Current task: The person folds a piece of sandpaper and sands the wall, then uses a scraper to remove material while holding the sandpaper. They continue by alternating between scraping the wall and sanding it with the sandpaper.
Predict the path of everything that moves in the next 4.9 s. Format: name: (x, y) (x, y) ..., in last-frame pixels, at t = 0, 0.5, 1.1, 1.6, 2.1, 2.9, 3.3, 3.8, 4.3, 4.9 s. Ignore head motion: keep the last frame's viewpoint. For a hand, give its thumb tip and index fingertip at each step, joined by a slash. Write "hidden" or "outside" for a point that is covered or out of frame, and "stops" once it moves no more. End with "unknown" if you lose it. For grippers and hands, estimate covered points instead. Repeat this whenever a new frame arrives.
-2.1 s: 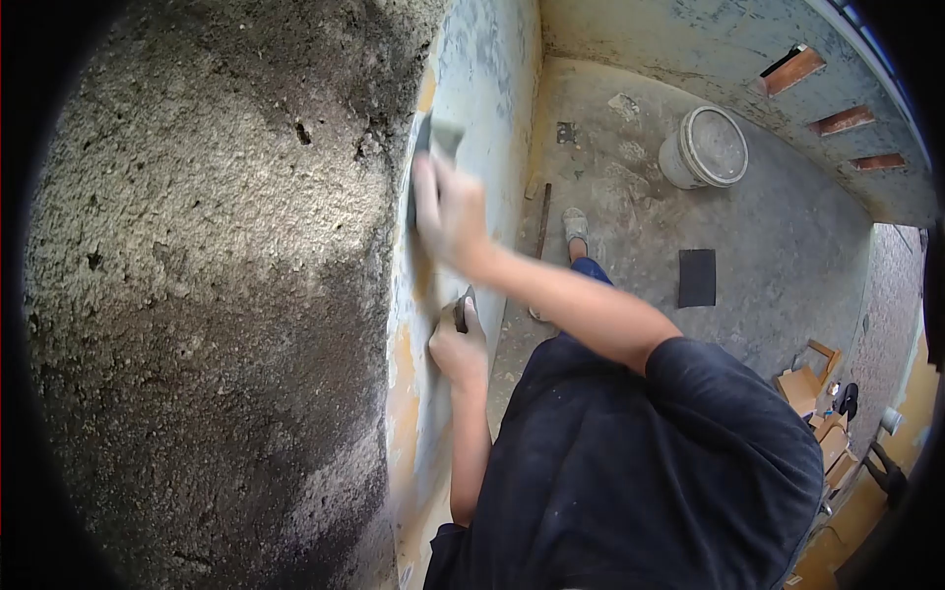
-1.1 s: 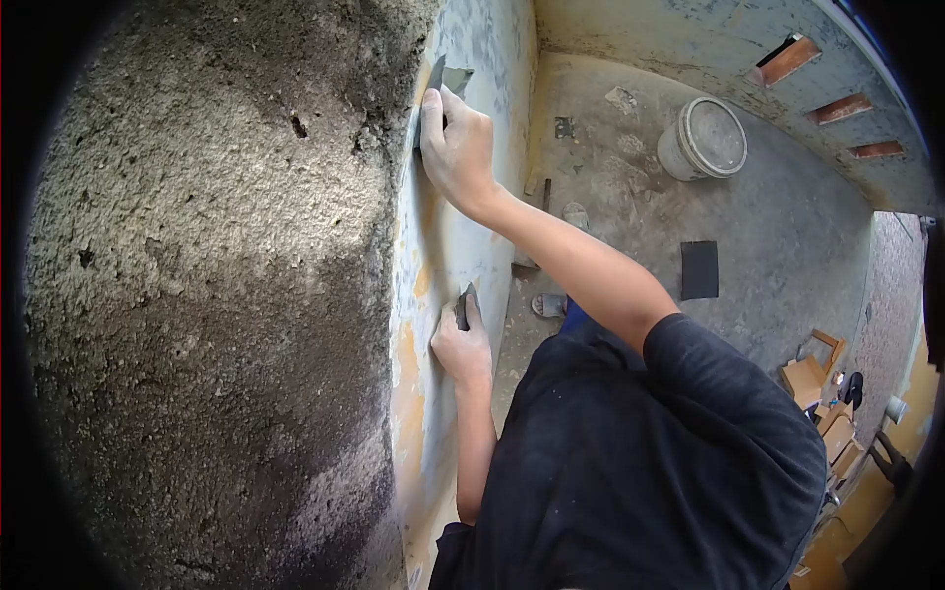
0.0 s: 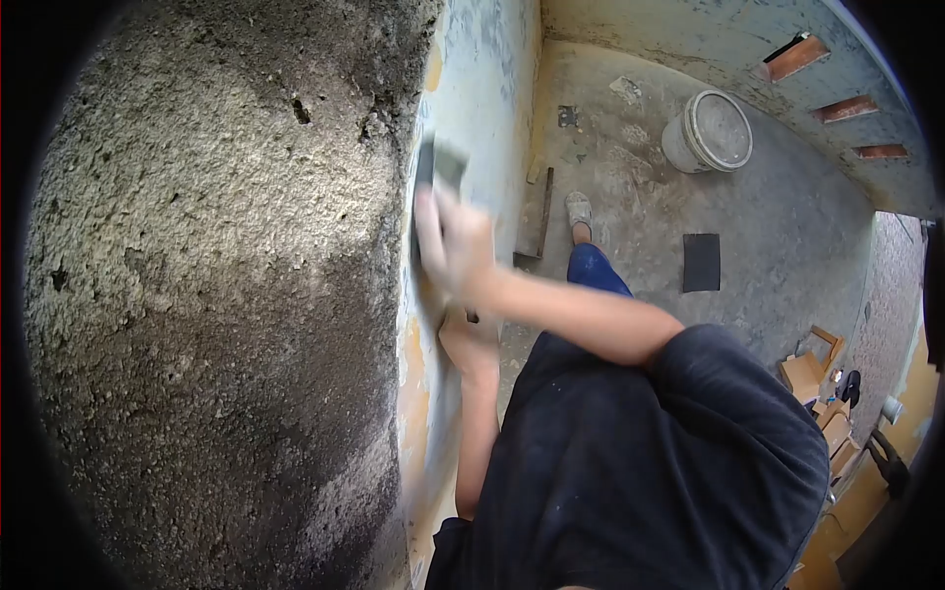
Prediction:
large black sandpaper with greenish back: (436, 173) (427, 227) (440, 131) (455, 56) (468, 4) (460, 29) (458, 54) outside outside (450, 75)
small folded dark gray sandpaper: (472, 316) (472, 309) (472, 301) (485, 283) (493, 253) (489, 241) (492, 241) (490, 225) (482, 220) (479, 234)
left hand: (481, 297)/(475, 305) (483, 301)/(474, 299) (480, 290)/(473, 292) (492, 272)/(485, 274) (500, 242)/(494, 245) (496, 230)/(491, 239) (500, 232)/(495, 239) (496, 212)/(492, 220) (491, 204)/(483, 213) (490, 206)/(478, 205)
right hand: (424, 199)/(417, 195) (423, 253)/(416, 218) (426, 154)/(422, 160) (443, 70)/(434, 75) (455, 14)/(451, 33) (445, 41)/(439, 55) (445, 73)/(440, 90) (455, 3)/(449, 20) outside/(456, 11) (435, 94)/(432, 75)

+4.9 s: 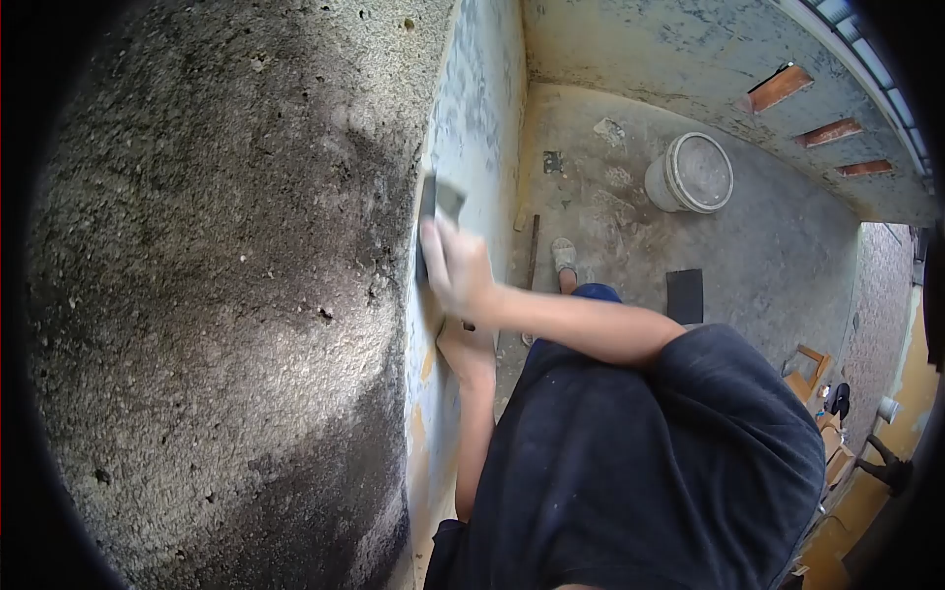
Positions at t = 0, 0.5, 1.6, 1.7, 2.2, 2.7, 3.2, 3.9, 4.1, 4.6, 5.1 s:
large black sandpaper with greenish back: (437, 204) (436, 216) (435, 198) (438, 180) (443, 198) (446, 183) (454, 92) (440, 202) (458, 84) (451, 121) (440, 190)
small folded dark gray sandpaper: (468, 324) hidden (480, 315) (481, 313) (478, 316) (476, 321) (477, 313) (472, 321) (473, 306) (471, 303) (470, 318)
right hand: (424, 226)/(421, 202) (427, 230)/(428, 194) (433, 213)/(427, 210) (435, 196)/(427, 191) (442, 207)/(432, 197) (446, 193)/(445, 199) (445, 115)/(441, 126) (432, 222)/(429, 217) (444, 111)/(440, 120) (438, 142)/(436, 158) (429, 213)/(425, 213)

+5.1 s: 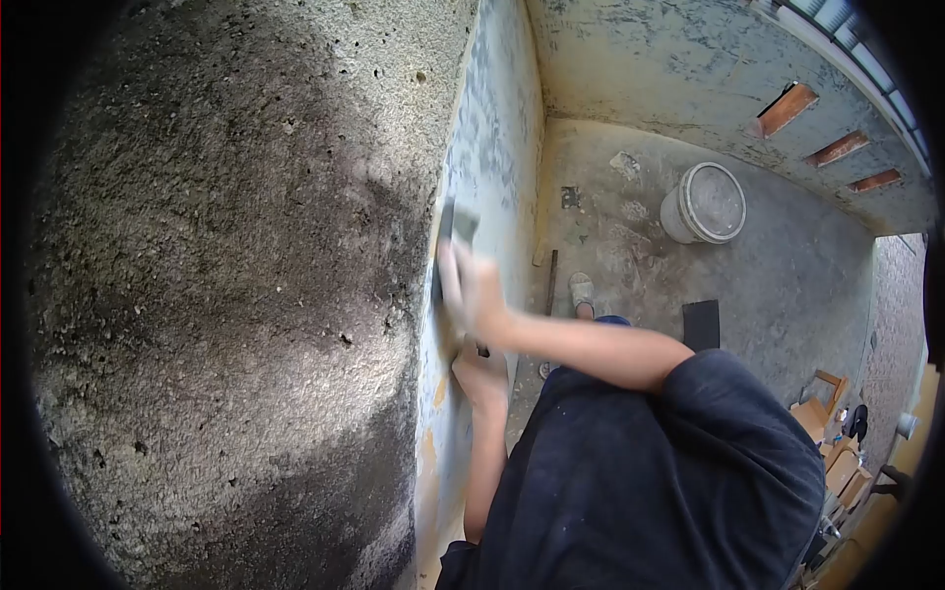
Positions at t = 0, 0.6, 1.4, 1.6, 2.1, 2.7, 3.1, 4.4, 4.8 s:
large black sandpaper with greenish back: (453, 230) (450, 241) (462, 295) (479, 265) (513, 313) (628, 225) (597, 258) (538, 204) (530, 266)
small folded dark gray sandpaper: (483, 350) (486, 359) (480, 395) (480, 401) (500, 379) (596, 288) (571, 276) (544, 236) (542, 311)
left hand: (490, 334)/(484, 340) (491, 348)/(489, 351) (485, 386)/(481, 387) (480, 396)/(475, 395) (502, 372)/(495, 374) (590, 274)/(575, 283) (567, 260)/(556, 267) (538, 237)/(512, 262) (529, 321)/(524, 340)
right hand: (443, 252)/(440, 251) (442, 261)/(438, 265) (457, 298)/(453, 295) (475, 237)/(479, 258) (547, 305)/(501, 314) (634, 243)/(655, 235) (603, 278)/(634, 246) (535, 231)/(541, 229) (527, 278)/(522, 272)

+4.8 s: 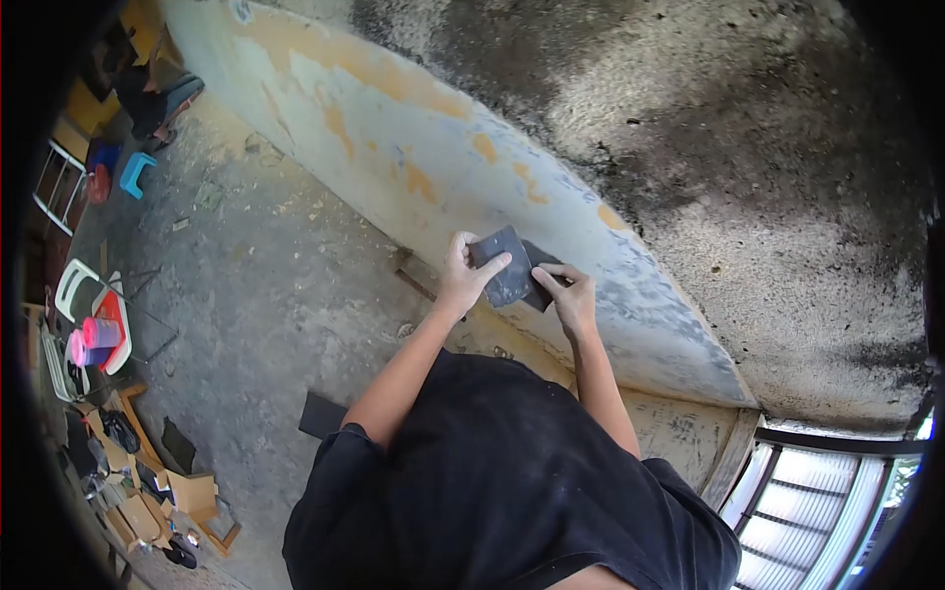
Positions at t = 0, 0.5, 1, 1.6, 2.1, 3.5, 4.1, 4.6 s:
large black sandpaper with greenish back: (542, 276) (547, 270) (600, 279) (597, 277) (601, 262) (605, 271) (610, 270) (599, 265)
small folded dark gray sandpaper: (502, 265) (476, 223) (529, 192) (502, 162) (508, 170) (520, 177) (510, 181) (522, 186)
left hand: (503, 250)/(484, 239) (493, 219)/(486, 221) (549, 201)/(518, 182) (524, 174)/(499, 154) (531, 182)/(505, 163) (536, 186)/(514, 169) (523, 175)/(505, 168) (543, 198)/(517, 182)
right hand: (538, 268)/(538, 268) (553, 277)/(549, 255) (605, 280)/(594, 276) (609, 267)/(597, 269) (616, 272)/(605, 254) (614, 290)/(608, 263) (626, 290)/(618, 264) (614, 283)/(608, 257)

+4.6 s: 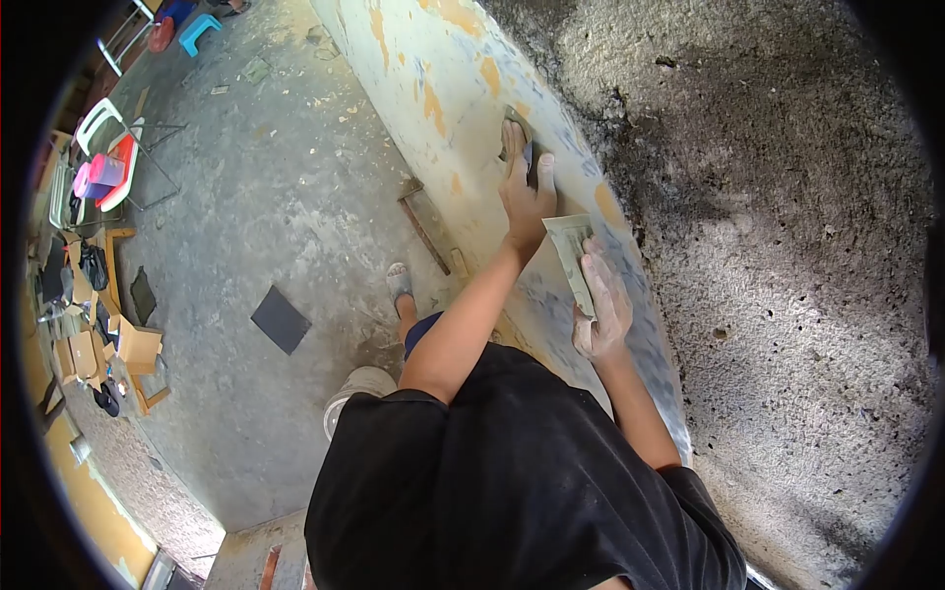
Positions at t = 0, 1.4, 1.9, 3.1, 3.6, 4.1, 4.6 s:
small folded dark gray sandpaper: (520, 133) (545, 169) (531, 160) (542, 176) (539, 165) (531, 148) (515, 122)
left hand: (540, 156)/(517, 128) (550, 179)/(535, 155) (538, 166)/(524, 149) (568, 214)/(560, 195) (547, 179)/(532, 155) (535, 155)/(524, 137) (523, 140)/(510, 118)
right hand: (583, 290)/(585, 253) (568, 303)/(571, 266) (568, 302)/(569, 260) (563, 302)/(576, 261) (574, 312)/(580, 265) (567, 306)/(573, 253) (562, 295)/(568, 247)

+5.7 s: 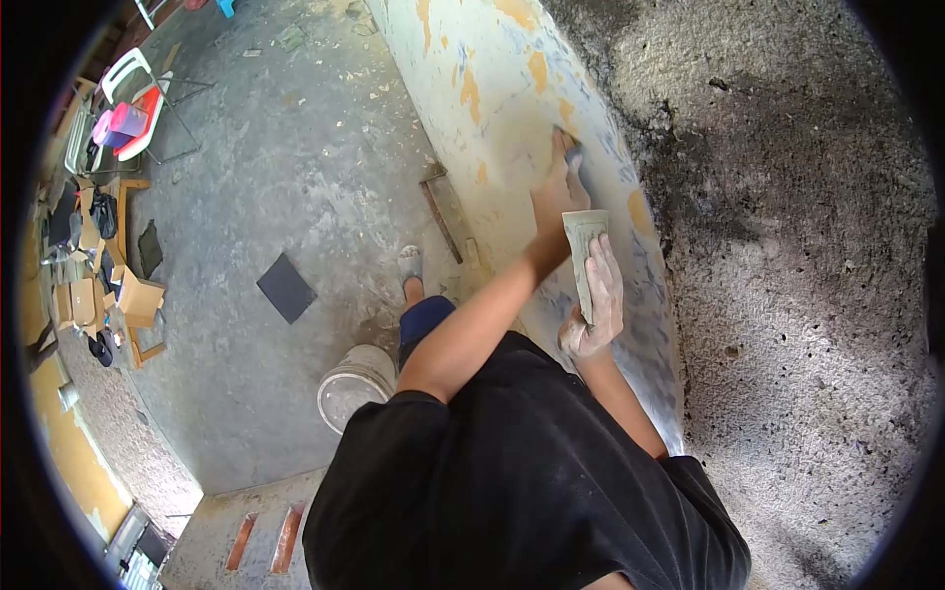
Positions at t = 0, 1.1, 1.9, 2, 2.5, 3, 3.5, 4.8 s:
large black sandpaper with greenish back: (585, 258) (597, 253) (604, 241) (609, 243) (600, 253) (594, 262) (590, 255) (581, 246)
small folded dark gray sandpaper: (570, 145) (546, 98) (564, 141) (551, 121) (552, 135) (560, 152) (559, 167) (541, 148)
left hand: (570, 152)/(561, 127) (563, 133)/(557, 112) (565, 158)/(559, 128) (560, 148)/(555, 128) (559, 162)/(551, 141) (572, 165)/(563, 148) (559, 175)/(555, 157) (547, 157)/(544, 147)
right hand: (582, 304)/(592, 254) (591, 299)/(599, 254) (593, 286)/(605, 242) (599, 292)/(612, 247) (593, 296)/(604, 254) (584, 301)/(595, 262) (588, 296)/(591, 254) (579, 291)/(583, 247)

